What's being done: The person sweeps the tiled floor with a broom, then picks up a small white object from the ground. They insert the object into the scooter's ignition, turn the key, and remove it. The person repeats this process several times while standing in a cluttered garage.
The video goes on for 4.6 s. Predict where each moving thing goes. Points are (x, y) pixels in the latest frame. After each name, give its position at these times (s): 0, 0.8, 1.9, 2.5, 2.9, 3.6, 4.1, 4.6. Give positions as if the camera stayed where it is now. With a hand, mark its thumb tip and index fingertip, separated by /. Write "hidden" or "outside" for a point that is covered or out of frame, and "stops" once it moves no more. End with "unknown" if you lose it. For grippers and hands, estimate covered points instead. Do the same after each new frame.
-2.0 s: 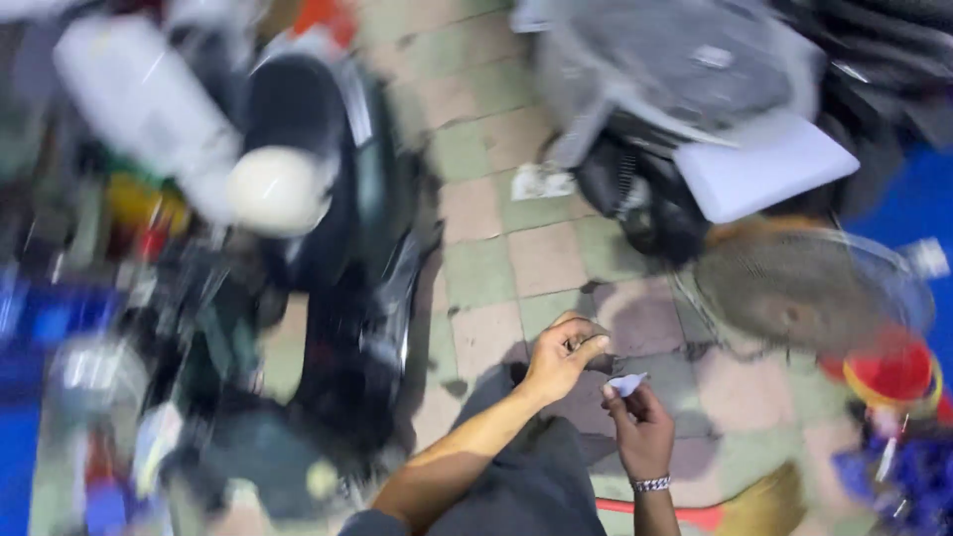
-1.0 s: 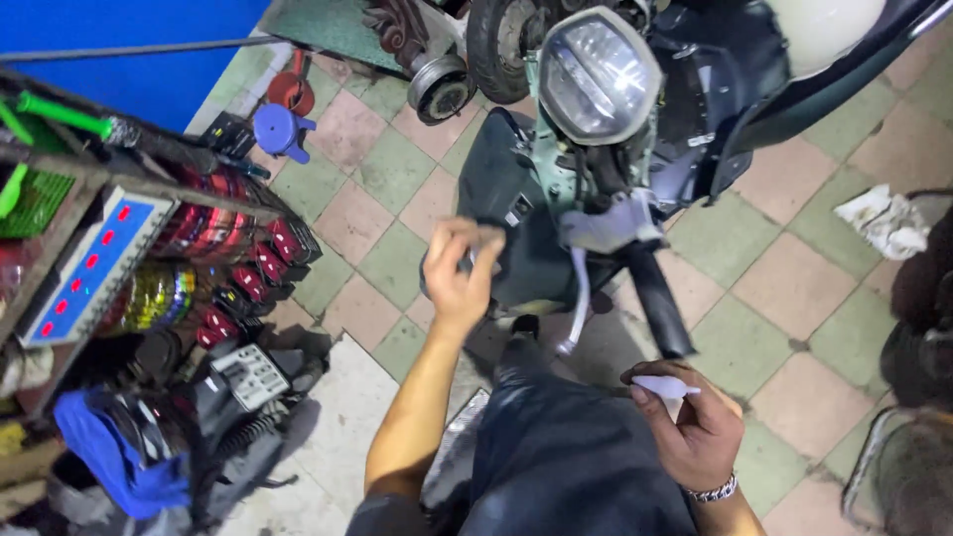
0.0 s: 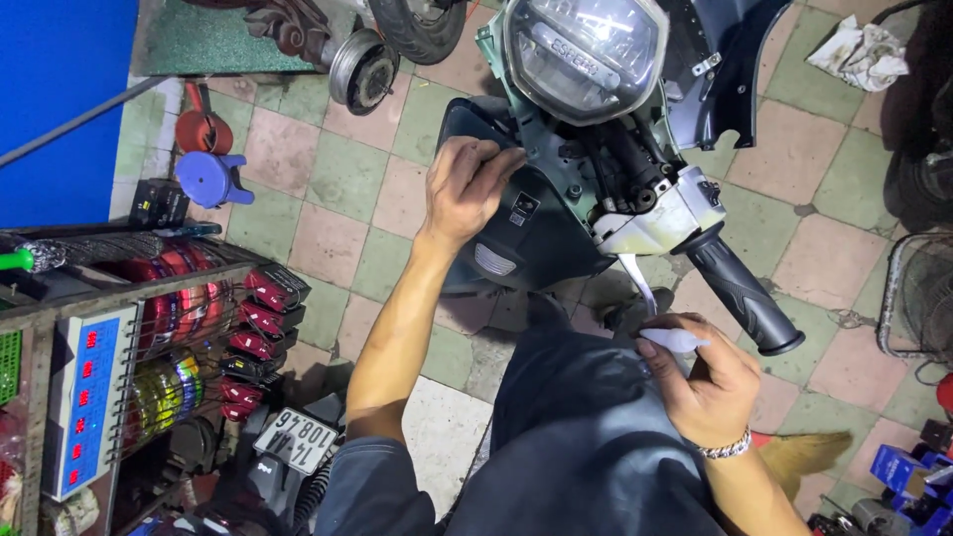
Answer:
small white glue bottle: (675, 341) (664, 336) (658, 334) (663, 332) (629, 354) (498, 282) (510, 222) (529, 215)
left hand: (519, 155)/(515, 152) (517, 152)/(526, 145) (520, 154)/(524, 149) (520, 162)/(524, 152) (458, 172)/(473, 199) (484, 288)/(490, 256) (500, 217)/(505, 205) (518, 219)/(523, 216)
right hand: (644, 341)/(655, 326) (634, 338)/(647, 327) (633, 336)/(647, 323) (641, 339)/(658, 332) (627, 370)/(618, 353) (486, 292)/(493, 283) (510, 239)/(509, 233) (525, 224)/(525, 226)

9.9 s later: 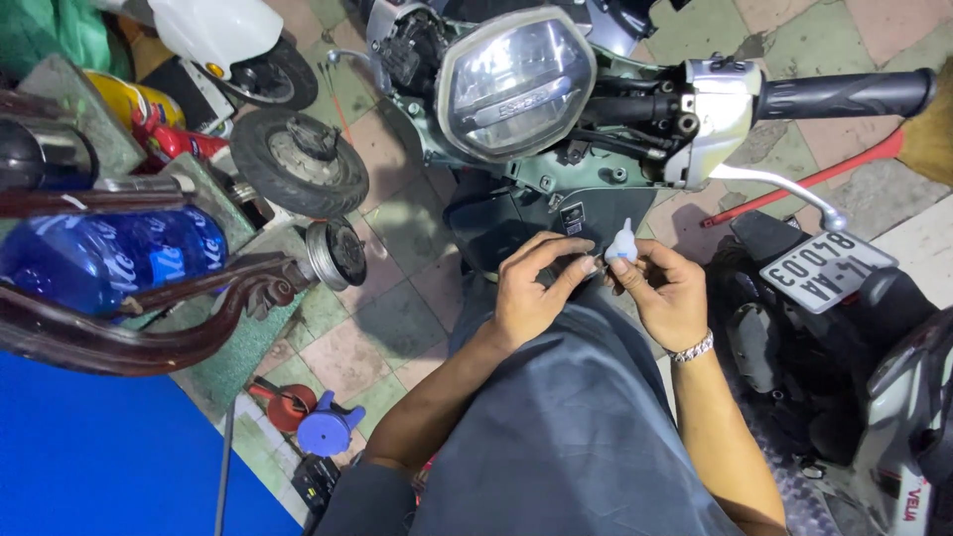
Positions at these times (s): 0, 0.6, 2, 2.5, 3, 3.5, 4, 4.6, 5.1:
small white glue bottle: (622, 246) (649, 295) (677, 218) (820, 339) (881, 426) outside outside outside outside
left hand: (591, 256)/(591, 240) (674, 317)/(685, 286) (674, 189)/(662, 166) (835, 352)/(813, 344) (948, 475)/(894, 479) outside outside outside outside
right hand: (614, 261)/(614, 251) (634, 304)/(650, 291) (673, 241)/(675, 208) (814, 347)/(768, 317) (857, 410)/(814, 396) outside/(948, 362) outside outside outside

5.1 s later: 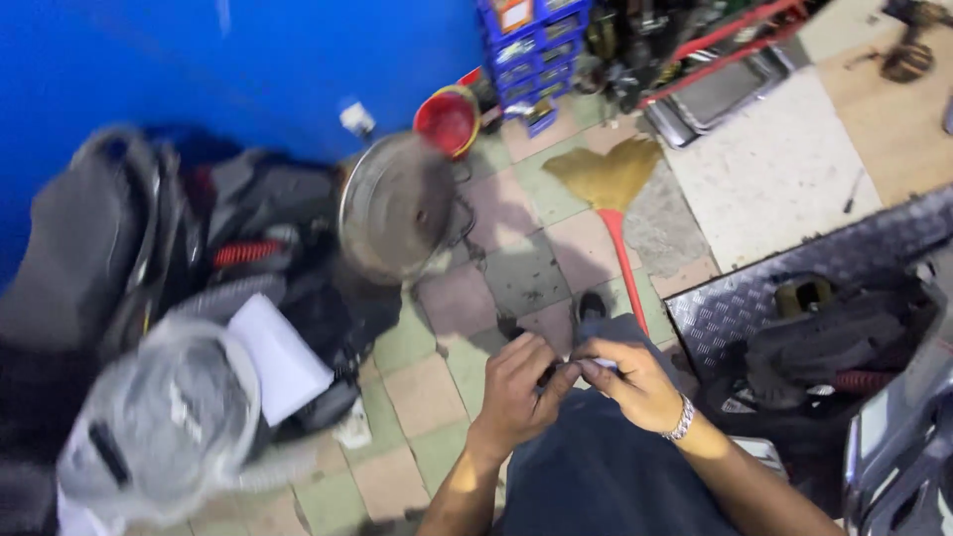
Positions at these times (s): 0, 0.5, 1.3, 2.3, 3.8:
small white glue bottle: (599, 363) (800, 215) outside hidden hidden
left hand: (575, 367)/(547, 379) (880, 149)/(831, 161) outside outside outside
right hand: (583, 363)/(575, 371) (813, 211)/(789, 212) outside outside outside

